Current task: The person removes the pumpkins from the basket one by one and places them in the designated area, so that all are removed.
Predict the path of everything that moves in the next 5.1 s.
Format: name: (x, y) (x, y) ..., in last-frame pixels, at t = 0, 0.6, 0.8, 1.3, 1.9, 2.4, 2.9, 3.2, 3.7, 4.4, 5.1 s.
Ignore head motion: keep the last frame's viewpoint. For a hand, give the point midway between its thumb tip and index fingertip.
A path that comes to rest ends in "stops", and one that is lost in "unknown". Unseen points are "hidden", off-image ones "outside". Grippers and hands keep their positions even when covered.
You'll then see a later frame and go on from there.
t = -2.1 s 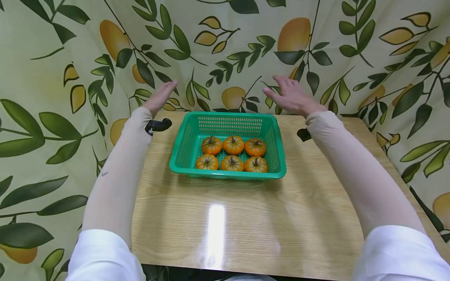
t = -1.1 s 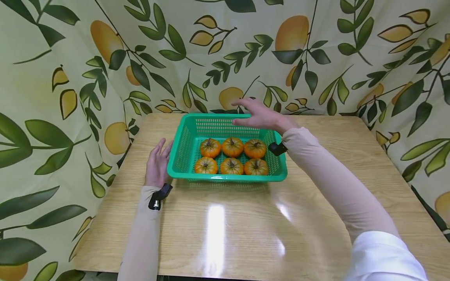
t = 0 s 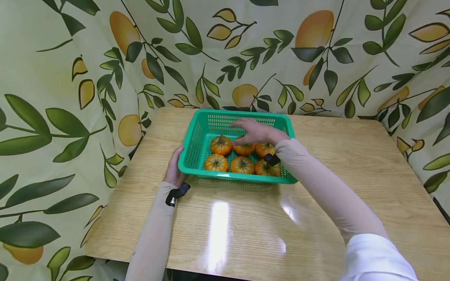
small orange pumpkin: (243, 147) (243, 147) (242, 146) (243, 147) (243, 144) (245, 139) (248, 138) (252, 136) (261, 131) (277, 123) (288, 120)
right hand: (232, 136) (234, 143) (235, 144) (238, 148) (237, 144) (240, 141) (244, 140) (247, 138) (256, 132) (274, 123) (285, 119)

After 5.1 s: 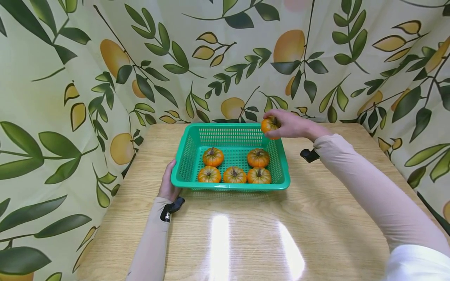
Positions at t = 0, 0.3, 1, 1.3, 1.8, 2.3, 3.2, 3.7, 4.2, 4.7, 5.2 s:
small orange pumpkin: (271, 127) (276, 126) (289, 124) (292, 125) (296, 128) (296, 133) (294, 141) (293, 145) (293, 148) stops
right hand: (268, 127) (273, 126) (286, 122) (290, 123) (292, 126) (293, 131) (290, 138) (290, 142) (290, 145) (290, 146) (289, 148)

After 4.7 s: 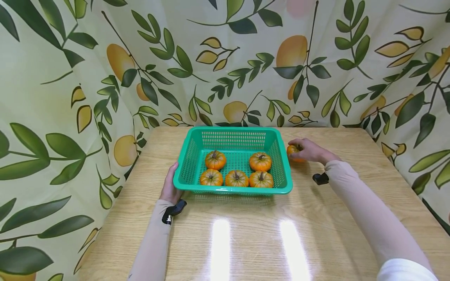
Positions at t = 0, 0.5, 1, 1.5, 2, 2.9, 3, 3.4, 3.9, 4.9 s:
right hand: (292, 150) (291, 152) (290, 152) (290, 145) (295, 125) (280, 114) (278, 114) (265, 113) (252, 116) (226, 121)

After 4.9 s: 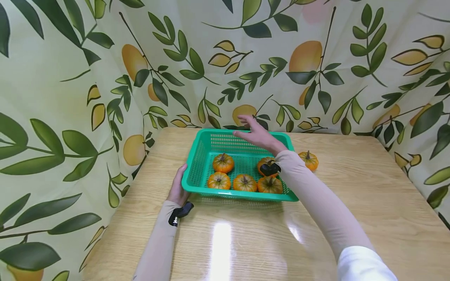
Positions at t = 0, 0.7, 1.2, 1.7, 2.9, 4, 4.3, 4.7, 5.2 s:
right hand: (237, 123) (227, 131) (221, 140) (219, 153) (220, 162) (220, 163) (220, 163) (219, 165) (223, 161)

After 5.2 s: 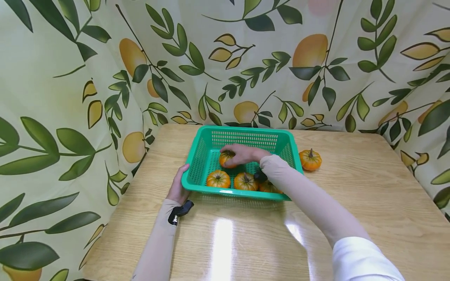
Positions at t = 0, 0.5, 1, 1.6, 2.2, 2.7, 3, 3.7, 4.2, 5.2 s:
small orange pumpkin: (229, 159) (233, 155) (237, 152) (246, 148) (252, 144) (258, 142) (260, 141) (265, 142) (270, 141) (279, 137)
right hand: (224, 159) (227, 157) (231, 154) (241, 149) (248, 146) (253, 143) (254, 142) (261, 142) (266, 141) (274, 137)

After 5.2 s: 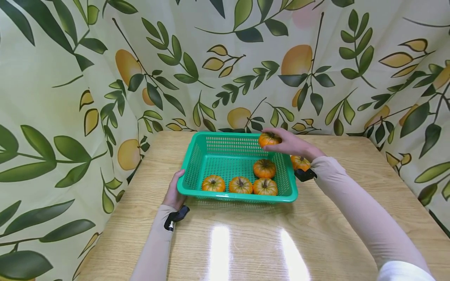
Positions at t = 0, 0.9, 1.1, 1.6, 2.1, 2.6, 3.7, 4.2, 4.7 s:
small orange pumpkin: (270, 140) (280, 137) (282, 137) (287, 137) (292, 137) (297, 138) (302, 140) (304, 143) (310, 144)
right hand: (265, 140) (278, 135) (280, 135) (285, 134) (292, 131) (300, 134) (300, 137) (302, 139) (308, 139)

